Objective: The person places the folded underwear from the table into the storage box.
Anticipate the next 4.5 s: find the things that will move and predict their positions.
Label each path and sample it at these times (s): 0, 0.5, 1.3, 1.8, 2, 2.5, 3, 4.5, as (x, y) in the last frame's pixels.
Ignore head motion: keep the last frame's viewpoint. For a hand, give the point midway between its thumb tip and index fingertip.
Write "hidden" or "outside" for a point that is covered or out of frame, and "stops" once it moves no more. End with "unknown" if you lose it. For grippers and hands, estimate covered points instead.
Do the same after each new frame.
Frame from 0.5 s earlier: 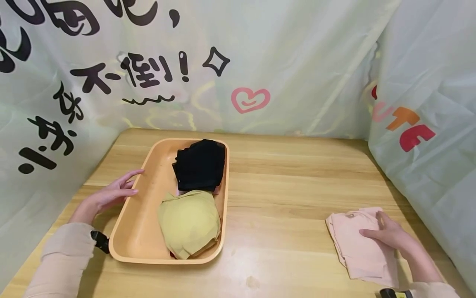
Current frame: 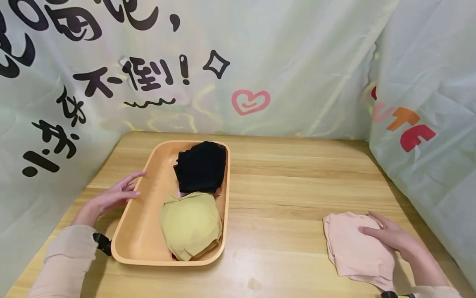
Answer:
folded pale pink underwear: (358, 247) (345, 243) (331, 222) (325, 218) (323, 217) (316, 213) (303, 209) (257, 194)
right hand: (370, 218) (354, 217) (347, 204) (343, 203) (342, 201) (334, 197) (316, 196) (271, 178)

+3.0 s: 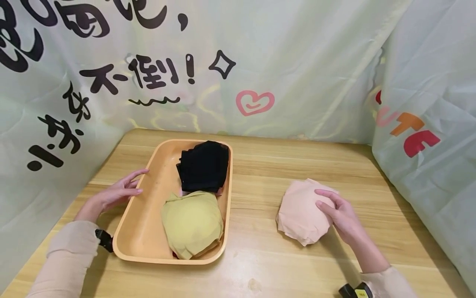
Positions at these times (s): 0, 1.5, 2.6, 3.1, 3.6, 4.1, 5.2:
folded pale pink underwear: (306, 211) (263, 195) (223, 196) (212, 200) (201, 210) (195, 217) (191, 220)
right hand: (319, 199) (275, 179) (234, 178) (222, 183) (210, 191) (200, 201) (200, 209)

